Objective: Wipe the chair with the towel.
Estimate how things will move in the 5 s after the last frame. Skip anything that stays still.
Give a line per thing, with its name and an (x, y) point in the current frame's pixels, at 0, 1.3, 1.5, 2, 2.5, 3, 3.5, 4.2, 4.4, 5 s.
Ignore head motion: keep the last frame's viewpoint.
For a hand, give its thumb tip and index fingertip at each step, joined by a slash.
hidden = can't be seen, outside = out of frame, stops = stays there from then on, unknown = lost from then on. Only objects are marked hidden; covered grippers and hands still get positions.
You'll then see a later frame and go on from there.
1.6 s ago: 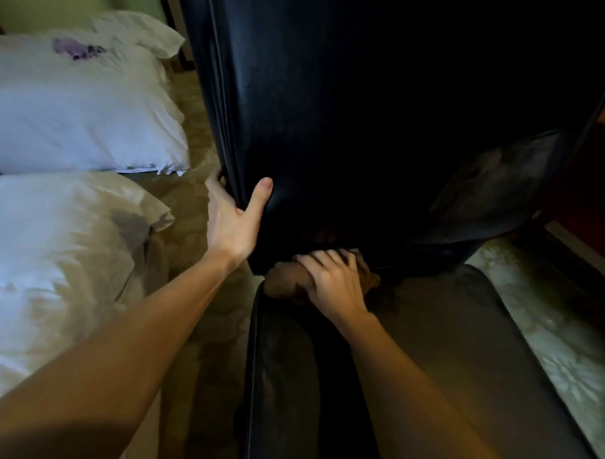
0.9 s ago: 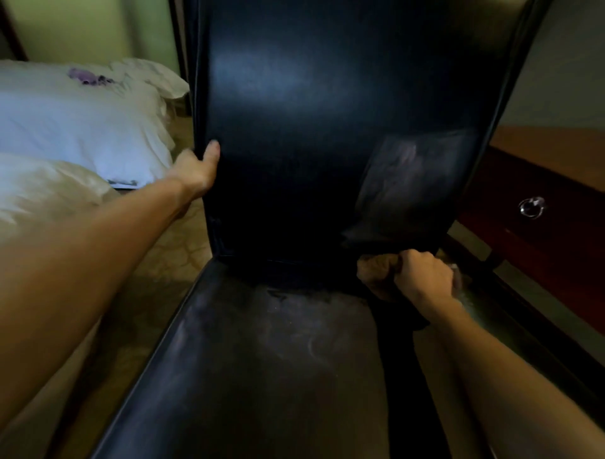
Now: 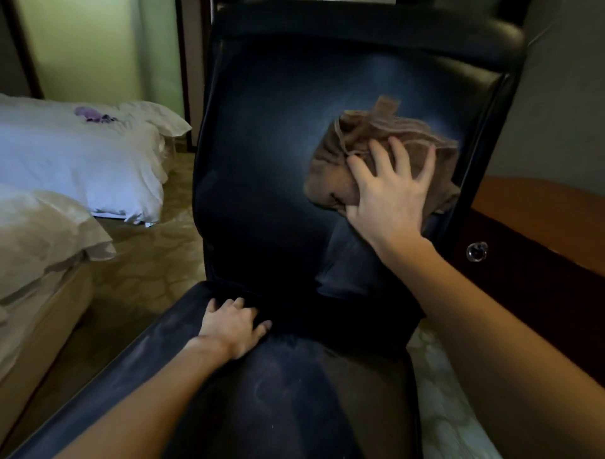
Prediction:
brown towel: (378, 161) (416, 150) (387, 185) (357, 299) (393, 190) (339, 304) (354, 301) (308, 299) (295, 278) (286, 296)
black leather chair: (307, 279) (290, 290) (289, 290) (282, 294) (291, 296) (282, 292) (293, 297) (274, 297) (278, 296) (272, 281)
left hand: (270, 320)/(258, 313) (272, 333)/(249, 306) (269, 327)/(246, 304) (262, 333)/(242, 307) (264, 330)/(247, 307) (253, 328)/(245, 305) (260, 331)/(249, 307) (255, 332)/(242, 311) (257, 333)/(245, 311) (160, 309)/(129, 299)
right hand: (352, 206)/(358, 167) (402, 171)/(411, 115) (377, 211)/(389, 169) (361, 319)/(350, 292) (381, 225)/(382, 187) (340, 327)/(331, 301) (367, 316)/(356, 289) (317, 306)/(312, 287) (294, 283)/(290, 278) (285, 298)/(282, 287)

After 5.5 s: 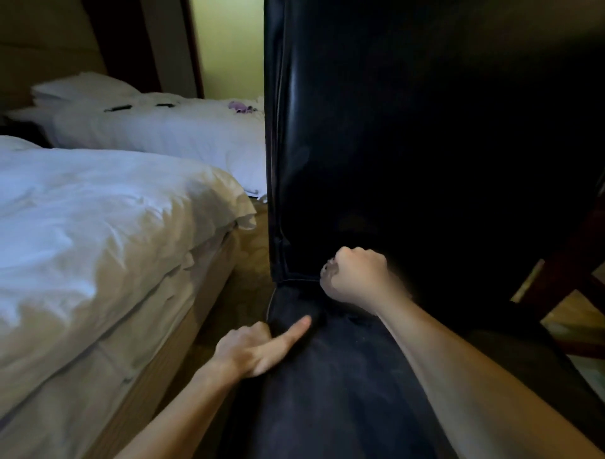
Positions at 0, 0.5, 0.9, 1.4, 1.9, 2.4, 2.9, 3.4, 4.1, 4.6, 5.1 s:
brown towel: (345, 279) (288, 292) (318, 305) (271, 313) (352, 305) (237, 336) (228, 267) (271, 288) (276, 313) (269, 321) (272, 325)
black leather chair: (397, 279) (378, 288) (383, 282) (358, 281) (375, 281) (359, 287) (362, 285) (368, 283) (365, 289) (373, 312) (378, 308)
left hand: (307, 314)/(273, 342) (242, 326)/(243, 348) (269, 329)/(258, 317) (264, 335)/(266, 327) (268, 328)/(260, 311) (260, 354)/(267, 356) (250, 346)/(241, 326) (255, 342)/(249, 325) (248, 341)/(240, 327) (241, 384)/(239, 371) (235, 386)/(239, 393)
right hand: (336, 268)/(337, 267) (291, 304)/(274, 280) (312, 300)/(300, 293) (244, 301)/(246, 290) (329, 287)/(341, 281) (204, 327)/(210, 329) (227, 265)/(213, 257) (268, 305)/(252, 286) (262, 307)/(254, 298) (252, 332)/(242, 310) (247, 328)/(243, 294)

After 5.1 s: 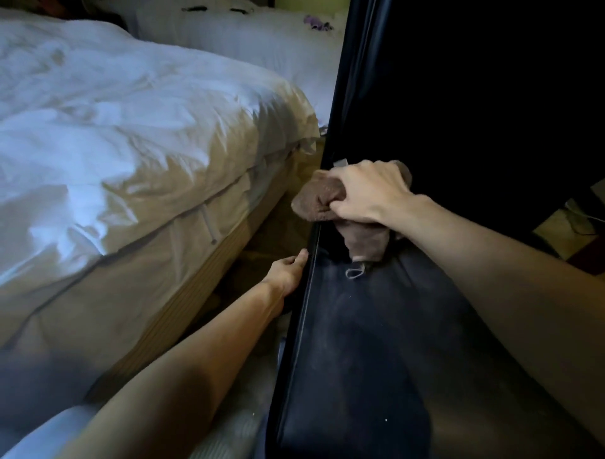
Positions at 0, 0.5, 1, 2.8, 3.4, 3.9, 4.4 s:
brown towel: (348, 208) (334, 251) (367, 246) (276, 337) (299, 322) (320, 420) (328, 334)
black leather chair: (435, 218) (426, 219) (437, 220) hidden (425, 245) (436, 257) (443, 247)
left hand: (307, 250)/(304, 261) (309, 271)/(316, 279) (309, 257)/(321, 278) unknown
right hand: (331, 204)/(328, 181) (310, 255)/(317, 237) (335, 218)/(346, 173) (287, 382)/(278, 343) (296, 358)/(288, 317) outside (299, 386)/(298, 342)

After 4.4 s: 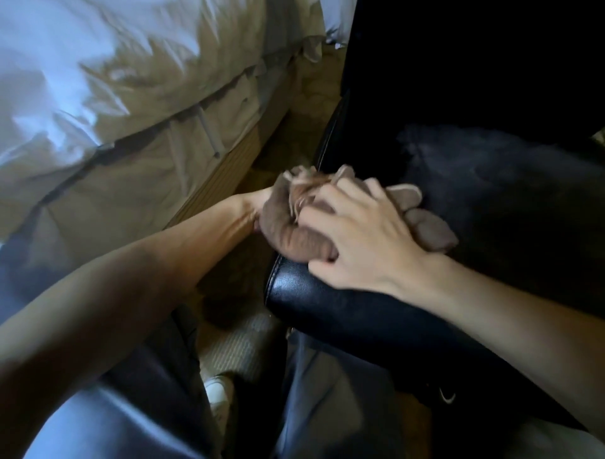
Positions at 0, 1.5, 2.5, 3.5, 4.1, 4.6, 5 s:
brown towel: (340, 216) (418, 142) (440, 140) (548, 61) (459, 143) (401, 204) (386, 154)
black leather chair: (468, 128) (490, 119) (494, 131) (495, 129) (490, 127) (491, 127) (477, 133)
left hand: (300, 190)/(301, 200) (336, 146)/(316, 144) (339, 141)/(322, 145) (339, 142)/(320, 143) (337, 140)/(318, 142) (339, 145)/(320, 147) (323, 152)/(319, 150)
right hand: (312, 263)/(310, 226) (392, 138)/(398, 122) (403, 138)/(438, 89) (532, 60)/(560, 19) (458, 149)/(472, 128) (396, 198)/(406, 180) (357, 179)/(354, 139)

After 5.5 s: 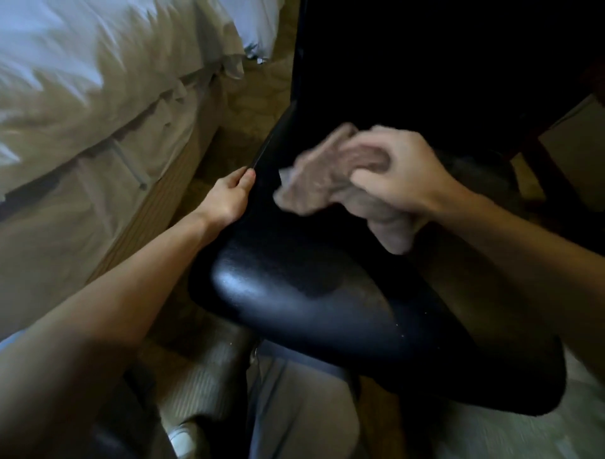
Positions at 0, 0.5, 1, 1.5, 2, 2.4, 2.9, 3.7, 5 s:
brown towel: (345, 182) (353, 278) (321, 215) (431, 301) (410, 277) (441, 300) (472, 158) (357, 236) (402, 263)
black leather chair: (397, 142) (400, 140) (415, 143) (421, 140) (426, 138) (432, 137) (432, 133) (441, 137) (440, 150)
left hand: (255, 170)/(250, 167) (261, 161)/(252, 161) (277, 164)/(267, 147) (274, 154)/(265, 146) (318, 172)/(316, 169) (325, 177)/(320, 173) (320, 178)/(321, 175) (294, 142)/(301, 132) (311, 180)/(328, 180)
right hand: (351, 171)/(340, 151) (349, 330)/(345, 304) (310, 261)/(294, 225) (443, 317)/(426, 310) (399, 318)/(383, 287) (459, 318)/(451, 292) (443, 153)/(471, 118) (326, 256)/(333, 241) (367, 303)/(386, 298)

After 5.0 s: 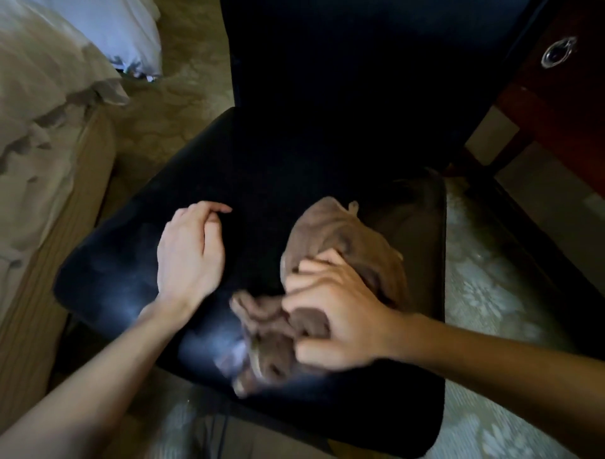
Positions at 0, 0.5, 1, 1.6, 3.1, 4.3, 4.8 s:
brown towel: (317, 289) (374, 165) (365, 221) (382, 190) (348, 193) (391, 233) (423, 197)
black leather chair: (331, 156) (333, 152) (338, 156) (369, 165) (346, 176) (352, 165) (364, 173)
left hand: (208, 217)/(229, 210) (211, 215)/(232, 213) (218, 212)/(229, 211) (198, 198)/(200, 196) (249, 244)/(250, 235) (277, 249)/(274, 232) (269, 243)/(269, 229)
right hand: (288, 348)/(310, 330) (353, 167)/(369, 121) (345, 226)/(352, 205) (374, 210)/(369, 147) (320, 236)/(327, 181) (366, 246)/(375, 226) (425, 208)/(423, 167)

